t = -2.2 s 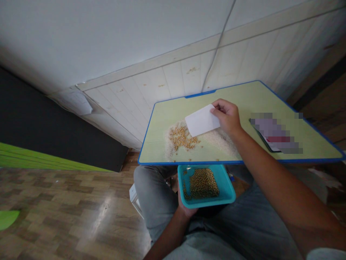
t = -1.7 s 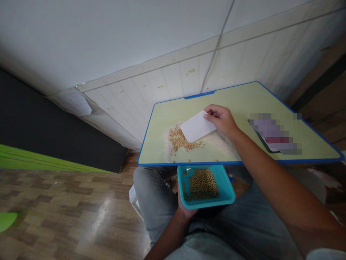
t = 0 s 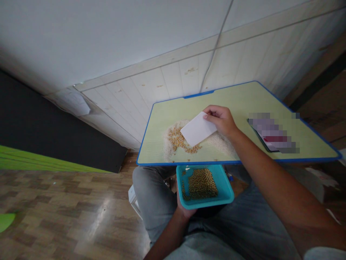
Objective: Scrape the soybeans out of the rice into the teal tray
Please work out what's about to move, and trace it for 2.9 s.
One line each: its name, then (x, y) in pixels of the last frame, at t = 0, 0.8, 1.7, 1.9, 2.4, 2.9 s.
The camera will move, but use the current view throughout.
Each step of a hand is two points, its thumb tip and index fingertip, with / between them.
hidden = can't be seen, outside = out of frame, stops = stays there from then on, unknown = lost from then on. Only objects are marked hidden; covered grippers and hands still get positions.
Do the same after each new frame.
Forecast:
white card: (198, 129) (191, 121) (190, 122) (190, 120) (190, 123) (189, 126)

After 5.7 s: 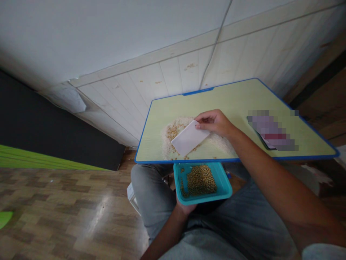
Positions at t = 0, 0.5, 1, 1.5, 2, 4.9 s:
white card: (190, 138) (192, 141) (185, 137) (182, 142) (183, 142) (229, 154)
teal plastic tray: hidden hidden (199, 181) (192, 178) (191, 178) hidden
right hand: (192, 129)/(193, 125) (193, 132)/(193, 127) (191, 131)/(191, 126) (187, 138)/(187, 132) (188, 138)/(189, 132) (244, 152)/(248, 154)

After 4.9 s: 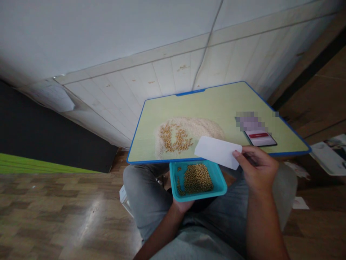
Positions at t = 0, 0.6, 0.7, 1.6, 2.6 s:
white card: (218, 152) (189, 157) (189, 158) (187, 157) (220, 140)
right hand: (232, 150)/(235, 152) (201, 157)/(203, 160) (201, 158)/(203, 161) (200, 157)/(202, 163) (231, 147)/(233, 148)

